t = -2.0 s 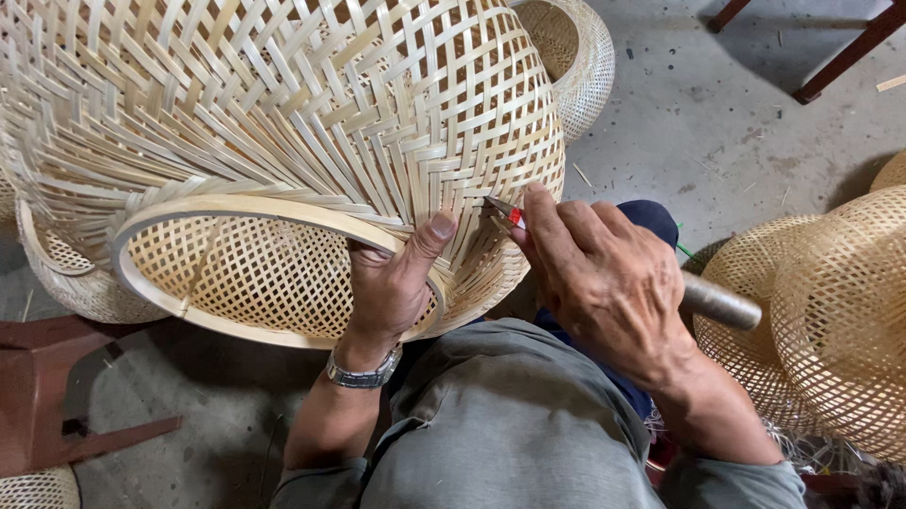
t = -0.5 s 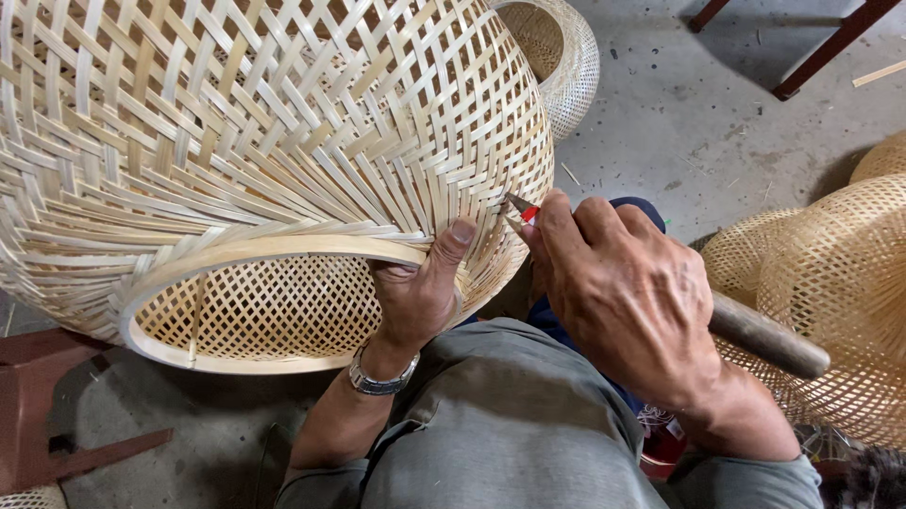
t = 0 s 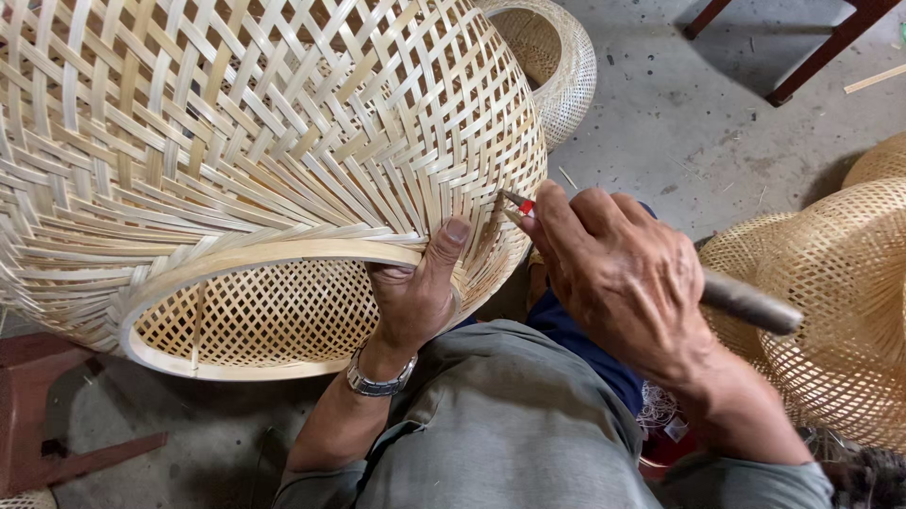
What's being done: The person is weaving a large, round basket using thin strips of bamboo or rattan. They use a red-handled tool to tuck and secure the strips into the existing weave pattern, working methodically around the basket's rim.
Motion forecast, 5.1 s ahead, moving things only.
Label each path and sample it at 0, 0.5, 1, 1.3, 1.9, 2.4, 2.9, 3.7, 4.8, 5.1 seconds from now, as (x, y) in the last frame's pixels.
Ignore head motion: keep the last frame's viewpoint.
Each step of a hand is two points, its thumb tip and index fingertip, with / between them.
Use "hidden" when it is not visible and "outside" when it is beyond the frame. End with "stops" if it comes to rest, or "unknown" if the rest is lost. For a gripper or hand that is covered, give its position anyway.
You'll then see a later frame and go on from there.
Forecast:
large woven bamboo basket: (266, 173) (253, 175) (282, 183) (303, 185) (314, 185) (310, 192) (305, 188) (336, 187) (293, 167) (293, 172)
knife with red band and long handle: (527, 208) (557, 225) (561, 233) (557, 243) (546, 237) (524, 234) (522, 234) (596, 238) (531, 244) (531, 241)
left hand: (463, 230)/(464, 210) (433, 231)/(414, 257) (358, 186)/(360, 222) (389, 193)/(377, 160) (416, 171)/(395, 121) (437, 195)/(412, 142) (451, 196)/(425, 155) (405, 201)/(405, 203) (464, 217)/(457, 202) (474, 221)/(470, 216)
right hand: (533, 227)/(547, 200) (560, 245)/(552, 211) (509, 253)/(546, 165) (502, 259)/(545, 175) (538, 243)/(535, 227) (519, 246)/(542, 240) (514, 249)/(554, 259) (538, 266)/(580, 160) (526, 256)/(542, 222) (528, 254)/(542, 227)

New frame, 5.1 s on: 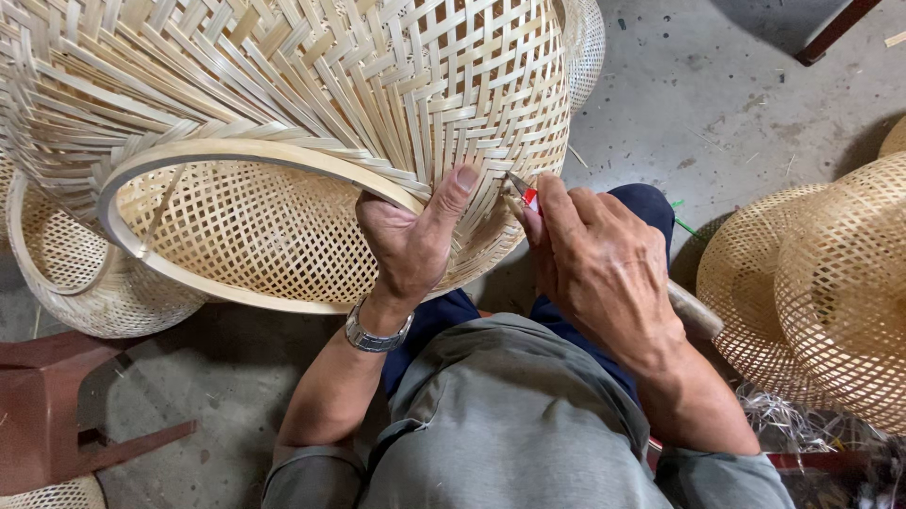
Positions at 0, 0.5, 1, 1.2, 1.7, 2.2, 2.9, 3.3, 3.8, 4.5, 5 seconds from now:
knife with red band and long handle: (529, 198) (527, 184) (539, 188) (543, 190) (536, 179) (542, 190) (578, 199) (578, 192) (579, 191) (537, 188) (530, 174)
left hand: (469, 175)/(467, 173) (452, 174)/(455, 182) (458, 178)/(461, 192) (469, 175)/(472, 181) (454, 174)/(450, 167) (439, 174)/(442, 170) (428, 190)/(428, 166) (429, 190)/(416, 155) (424, 187)/(421, 167) (450, 190)/(445, 167) (455, 190)/(455, 167)
right hand: (526, 211)/(540, 183) (530, 201)/(544, 157) (531, 202)/(555, 186) (548, 205)/(581, 215) (532, 187)/(542, 163) (533, 205)/(542, 170) (520, 207)/(531, 169) (520, 203)/(529, 167) (541, 193)/(538, 156) (543, 215)/(555, 160) (538, 192)/(545, 135)

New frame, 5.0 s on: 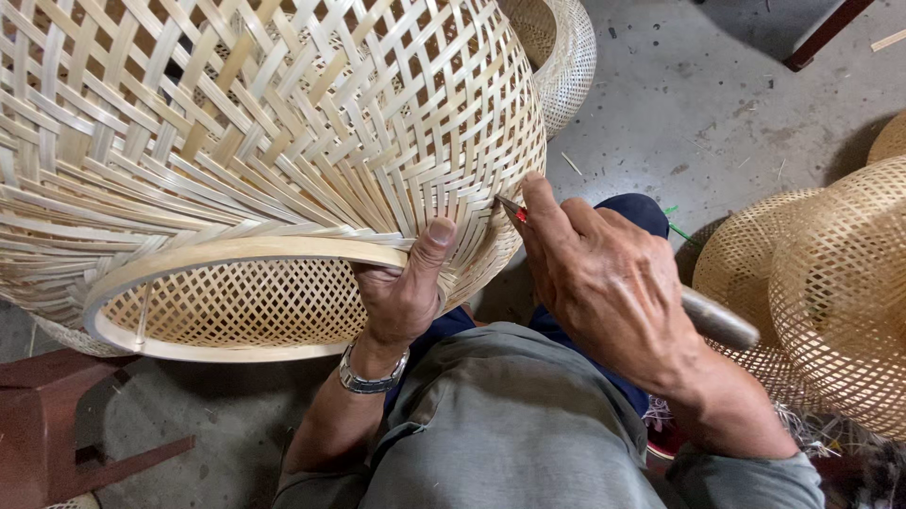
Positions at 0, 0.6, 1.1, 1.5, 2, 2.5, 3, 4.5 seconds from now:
large woven bamboo basket: (266, 167) (255, 167) (238, 161) (224, 165) (218, 166) (225, 176) stops
knife with red band and long handle: (521, 215) (523, 198) (552, 217) (553, 228) (499, 229) (490, 220) (496, 216) (530, 222)
left hand: (445, 233)/(444, 206) (440, 224)/(439, 196) (401, 225)/(397, 201) (382, 219)/(363, 177) (396, 225)/(397, 210) (422, 229)/(413, 194) (425, 230)/(429, 204) (414, 236)/(419, 208)
right hand: (530, 234)/(535, 175) (528, 206)/(515, 188) (546, 226)/(537, 186) (500, 231)/(503, 183) (469, 242)/(488, 184) (484, 238)/(517, 229) (498, 227)/(511, 222) (470, 238)/(469, 204)

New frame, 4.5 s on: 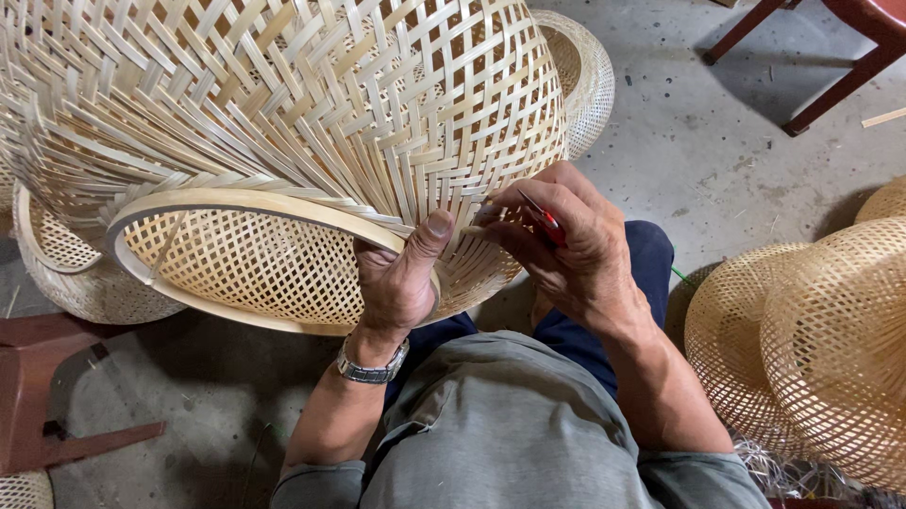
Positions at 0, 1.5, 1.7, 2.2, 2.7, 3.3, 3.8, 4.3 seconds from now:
large woven bamboo basket: (283, 144) (240, 122) (250, 130) (241, 146) (256, 149) (276, 158) stops
knife with red band and long handle: (551, 223) (534, 224) (536, 221) (537, 225) (558, 234) (514, 199) (514, 198) (516, 187)
left hand: (442, 225)/(447, 203) (421, 168)/(413, 157) (410, 183)/(397, 157) (404, 176)/(378, 132) (408, 176)/(392, 142) (443, 199)/(430, 165) (455, 202)/(450, 175) (455, 195)/(445, 169)
right hand: (493, 234)/(497, 200) (492, 223)/(504, 169) (497, 216)/(503, 165) (535, 213)/(523, 190) (558, 238)/(542, 236) (523, 223)/(530, 178) (523, 227)/(543, 194) (544, 207)/(543, 187)

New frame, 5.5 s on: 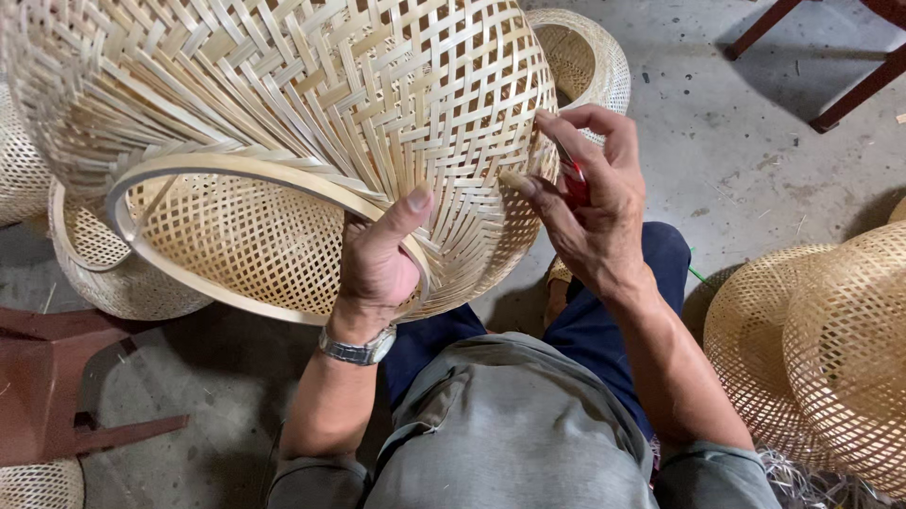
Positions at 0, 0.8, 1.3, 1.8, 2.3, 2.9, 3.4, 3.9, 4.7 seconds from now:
large woven bamboo basket: (286, 139) (290, 139) (292, 138) (294, 136) (288, 137) (295, 140) (300, 141) (308, 147) (308, 157)
knife with red band and long handle: (573, 177) (569, 182) (562, 182) (571, 190) (546, 205) (537, 225) (573, 239) (568, 243) (556, 255)
left hand: (417, 201)/(407, 149) (408, 191)/(438, 164) (407, 187)/(432, 153) (399, 186)/(415, 159) (411, 227)/(406, 201) (410, 243)/(416, 214) (404, 219)/(407, 190) (390, 209)/(402, 177) (383, 210)/(407, 172)
right hand: (516, 184)/(540, 120) (516, 180)/(539, 114) (514, 181)/(537, 118) (535, 177)/(537, 127) (539, 183)/(542, 146) (526, 185)/(532, 157) (524, 216)/(525, 190) (504, 233)/(513, 207) (503, 232)/(509, 216)

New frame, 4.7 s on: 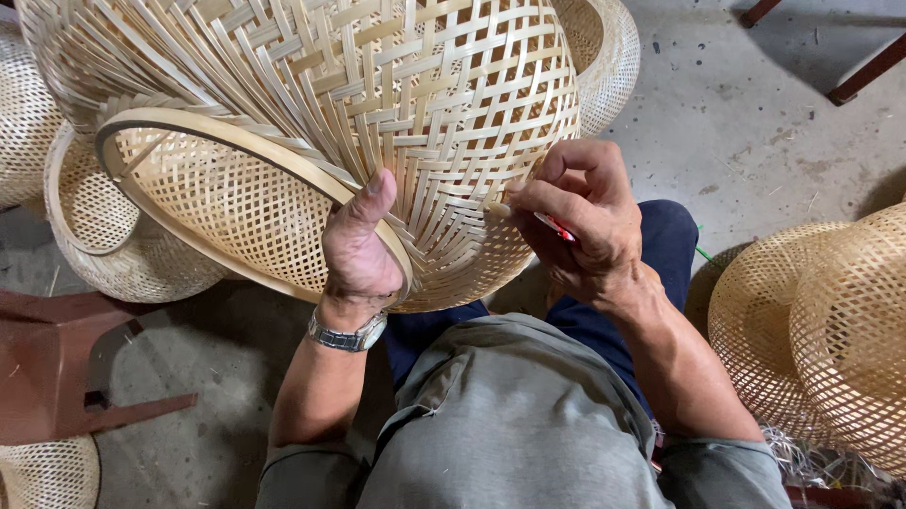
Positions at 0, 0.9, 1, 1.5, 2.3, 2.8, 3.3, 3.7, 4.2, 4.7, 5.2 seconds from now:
large woven bamboo basket: (304, 127) (306, 126) (304, 126) (305, 125) (293, 113) (280, 107) (276, 114) (274, 120) (274, 123) (266, 109) (262, 106)
knife with red band and long handle: (562, 232) (569, 223) (560, 226) (535, 250) (576, 211) (519, 176) (522, 169) (512, 161) (531, 129) (512, 143) (504, 180)
left hand: (382, 184)/(408, 145) (388, 188)/(397, 155) (389, 188)/(396, 156) (388, 182)/(424, 144) (397, 163)/(413, 175) (402, 171)/(412, 153) (436, 187)/(430, 167) (423, 184)/(437, 172) (422, 183)/(432, 166) (388, 170)/(390, 146) (407, 174)/(408, 148)
right hand: (507, 208)/(513, 191) (519, 208)/(522, 181) (526, 212)/(525, 182) (527, 209)/(522, 181) (563, 218)/(555, 192) (510, 205)/(541, 126) (534, 199)/(548, 133) (502, 182)/(520, 121) (555, 134)/(535, 124) (529, 169)/(519, 141) (505, 202)/(518, 151)

